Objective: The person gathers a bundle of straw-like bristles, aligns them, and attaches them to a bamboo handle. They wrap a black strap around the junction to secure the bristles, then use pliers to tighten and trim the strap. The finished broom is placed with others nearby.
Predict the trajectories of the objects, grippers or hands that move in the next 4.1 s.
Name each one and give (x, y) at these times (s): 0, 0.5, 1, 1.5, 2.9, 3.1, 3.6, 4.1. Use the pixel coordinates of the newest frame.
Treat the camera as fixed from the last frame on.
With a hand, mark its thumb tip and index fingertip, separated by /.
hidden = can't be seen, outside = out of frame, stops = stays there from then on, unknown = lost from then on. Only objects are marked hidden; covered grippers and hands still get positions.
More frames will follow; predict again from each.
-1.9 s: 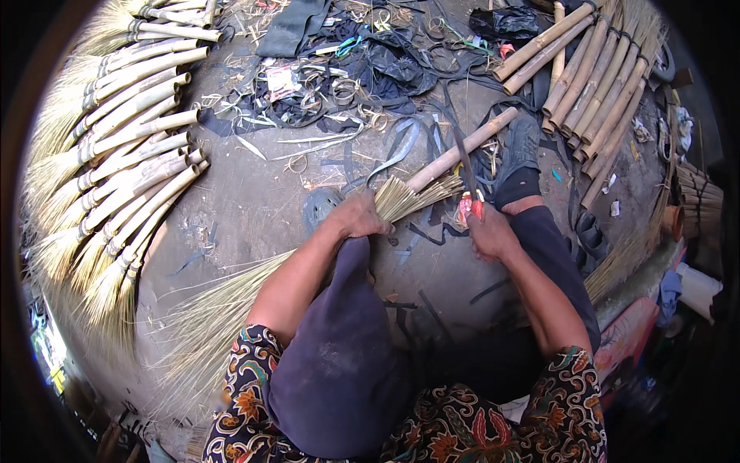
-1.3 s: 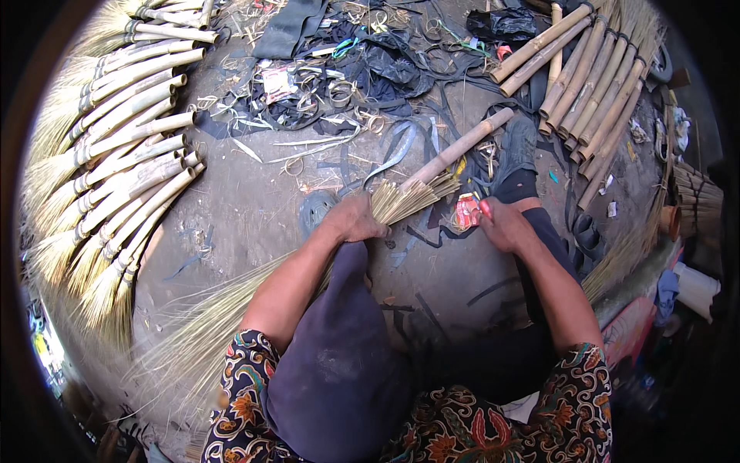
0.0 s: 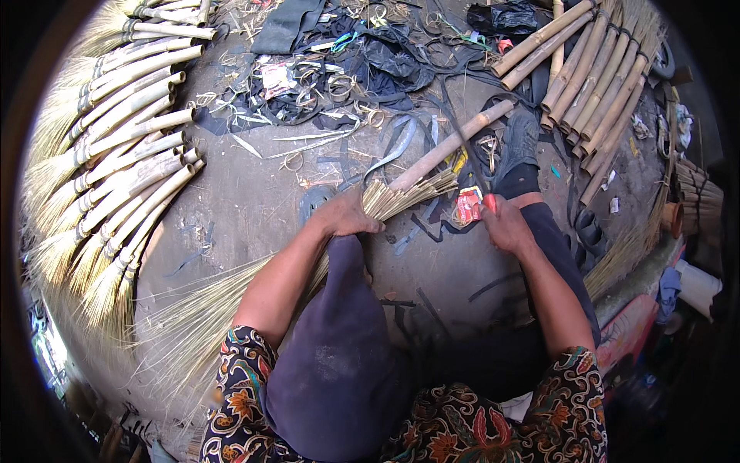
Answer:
knife with red handle: (484, 190) (432, 220) (488, 183) (483, 164) (451, 206) (437, 217) (456, 200) (418, 218)
left hand: (381, 228)/(376, 200) (386, 225)/(365, 192) (386, 223)/(372, 197) (376, 226)/(365, 197) (378, 218)/(363, 193) (382, 221)/(369, 199) (376, 216)/(359, 203) (370, 216)/(354, 189)
right hand: (480, 211)/(481, 216) (444, 238)/(451, 233) (458, 221)/(464, 216) (474, 175)/(479, 174) (449, 223)/(455, 223) (446, 225)/(455, 220) (431, 232)/(439, 234) (417, 234)/(425, 237)

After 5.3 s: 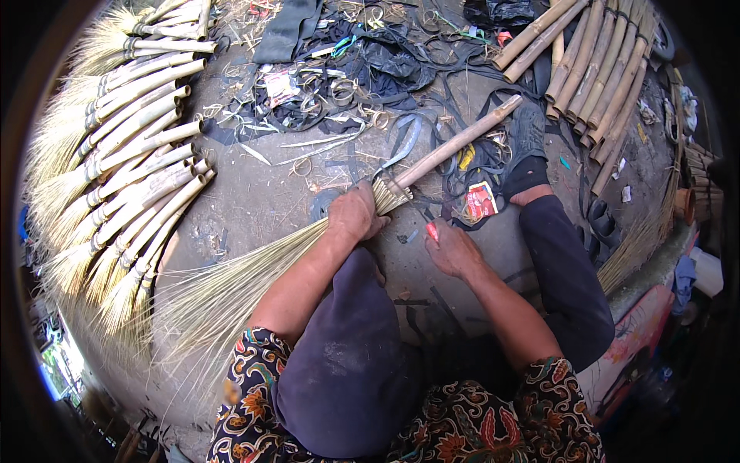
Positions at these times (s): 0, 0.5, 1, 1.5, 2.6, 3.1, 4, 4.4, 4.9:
knife with red handle: (425, 220) (416, 232) (448, 209) (432, 224) (432, 219) (425, 222) (422, 223) (411, 234) (462, 219)
left hand: (386, 219)/(361, 202) (389, 219)/(368, 204) (393, 220)/(378, 209) (389, 218)/(377, 203) (385, 222)/(375, 204) (383, 223)/(367, 205) (388, 228)/(379, 220) (387, 223)/(385, 224) (390, 207)/(378, 221)
right hand: (430, 235)/(439, 233) (430, 243)/(438, 239) (437, 239)/(445, 235) (436, 238)/(444, 234) (427, 237)/(433, 239) (420, 237)/(428, 238) (415, 240)/(423, 239) (411, 244)/(419, 240) (403, 206)/(405, 188)

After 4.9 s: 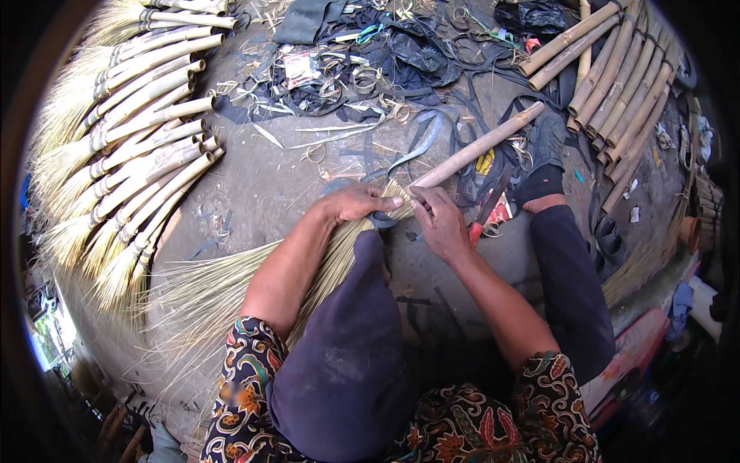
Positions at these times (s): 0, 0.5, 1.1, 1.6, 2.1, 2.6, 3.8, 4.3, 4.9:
straw broom with bamboo handle: (385, 204) (380, 206) (377, 206) (380, 201) (379, 202) (380, 205) (370, 198) stops
black rubber strap: hidden hidden hidden hidden hidden hidden (450, 199) (441, 149) (475, 165)
left hand: (404, 204)/(389, 216) (404, 219)/(391, 201) (400, 223)/(381, 196) (393, 223)/(380, 213) (393, 219)/(380, 201) (394, 214)/(378, 195) (385, 209)/(368, 193) stops
right hand: (417, 204)/(421, 185) (413, 202)/(419, 188) (404, 206)/(391, 189) (402, 197)/(387, 174) (403, 195)/(392, 178) (405, 193)/(396, 183) (449, 194)/(445, 191) (447, 180)/(443, 182) (481, 170)/(484, 159)

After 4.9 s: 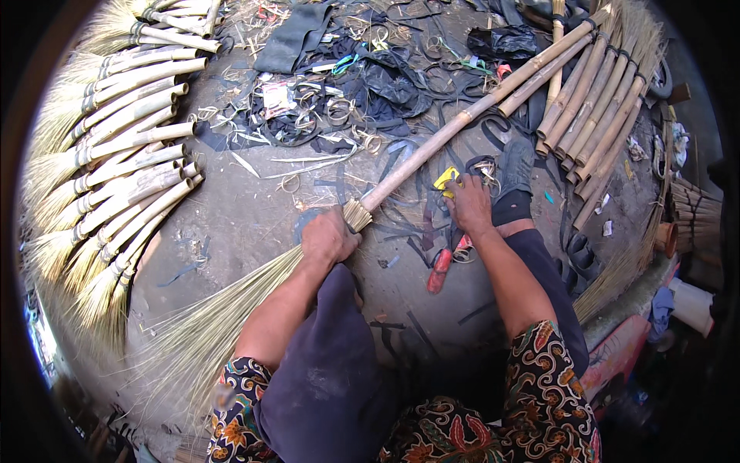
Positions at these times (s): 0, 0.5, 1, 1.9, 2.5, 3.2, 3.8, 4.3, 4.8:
straw broom with bamboo handle: (342, 226) (346, 226) (350, 225) (355, 243) (355, 226) (360, 225) (360, 228) (358, 226) (366, 227)
black rubber strap: (444, 192) (394, 221) (364, 214) (369, 237) (367, 221) (370, 220) (371, 224) (370, 222) (380, 227)
left hand: (357, 238)/(337, 220) (356, 237)/(341, 222) (352, 230)/(338, 209) (369, 267)/(364, 245) (370, 245)/(354, 224) (366, 244)/(353, 225) (366, 239)/(357, 218) (368, 236)/(356, 215) (376, 242)/(363, 224)
right hand: (450, 197)/(453, 187) (400, 217)/(393, 219) (375, 215)/(373, 229) (397, 252)/(399, 253) (380, 216)/(392, 220) (377, 217)/(381, 231) (373, 216)/(374, 219) (371, 212)/(370, 221) (388, 230)/(387, 244)

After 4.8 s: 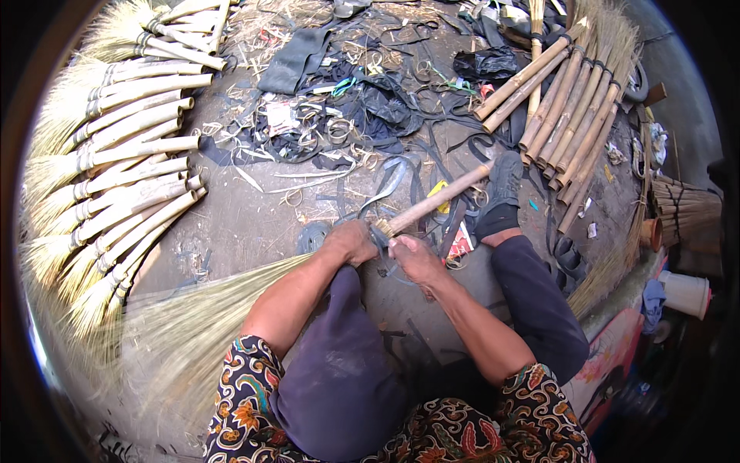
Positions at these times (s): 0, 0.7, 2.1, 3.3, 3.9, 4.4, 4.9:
straw broom with bamboo handle: (365, 238) (353, 243) (355, 252) (352, 239) (353, 243) (346, 237) (343, 235)
black rubber strap: (379, 237) (366, 238) (368, 248) (367, 237) (368, 238) (363, 229) (360, 229)
left hand: (376, 252)/(362, 236) (360, 255)/(348, 238) (371, 266)/(355, 248) (365, 258)/(348, 222) (369, 259)/(348, 230) (368, 252)/(343, 227) (365, 242)/(338, 223)
right hand: (387, 238)/(387, 252) (381, 232)/(376, 241) (378, 229)/(373, 242) (379, 233)/(371, 246) (382, 236)/(374, 248) (378, 237)/(370, 250) (380, 238)/(374, 256)

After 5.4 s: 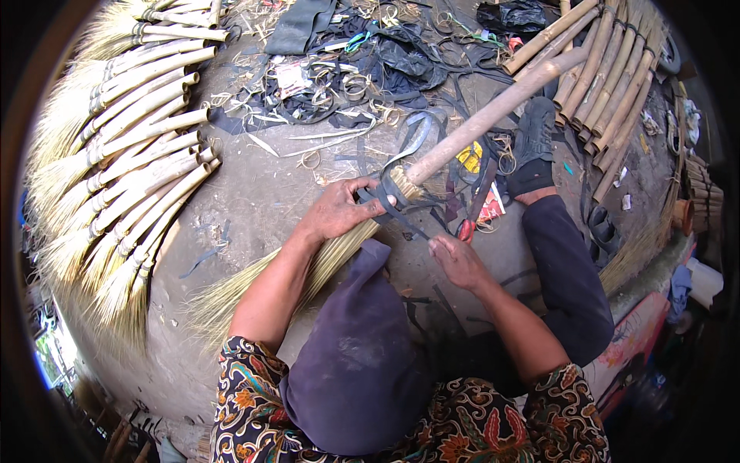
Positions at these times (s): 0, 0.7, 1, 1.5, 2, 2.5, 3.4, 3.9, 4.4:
straw broom with bamboo handle: (372, 203) (373, 201) (369, 201) (362, 203) (367, 198) (370, 205) (359, 214) (364, 206) (382, 219)
black rubber strap: (391, 194) (386, 195) (383, 194) (375, 190) (378, 186) (385, 193) (368, 195) (382, 193) (404, 209)
left hand: (390, 209)/(381, 196) (393, 213)/(377, 187) (395, 212)/(378, 187) (384, 196)/(359, 175) (384, 195)/(364, 181) (382, 206)/(366, 185) (372, 240)/(336, 191) (365, 240)/(355, 203) (368, 258)/(372, 218)
right hand: (430, 243)/(434, 252) (396, 182)/(388, 164) (389, 185)/(392, 181) (388, 208)/(396, 207) (388, 204)/(398, 197) (406, 206)/(412, 196) (361, 197)/(369, 186) (406, 262)/(403, 257) (433, 155)/(433, 147)

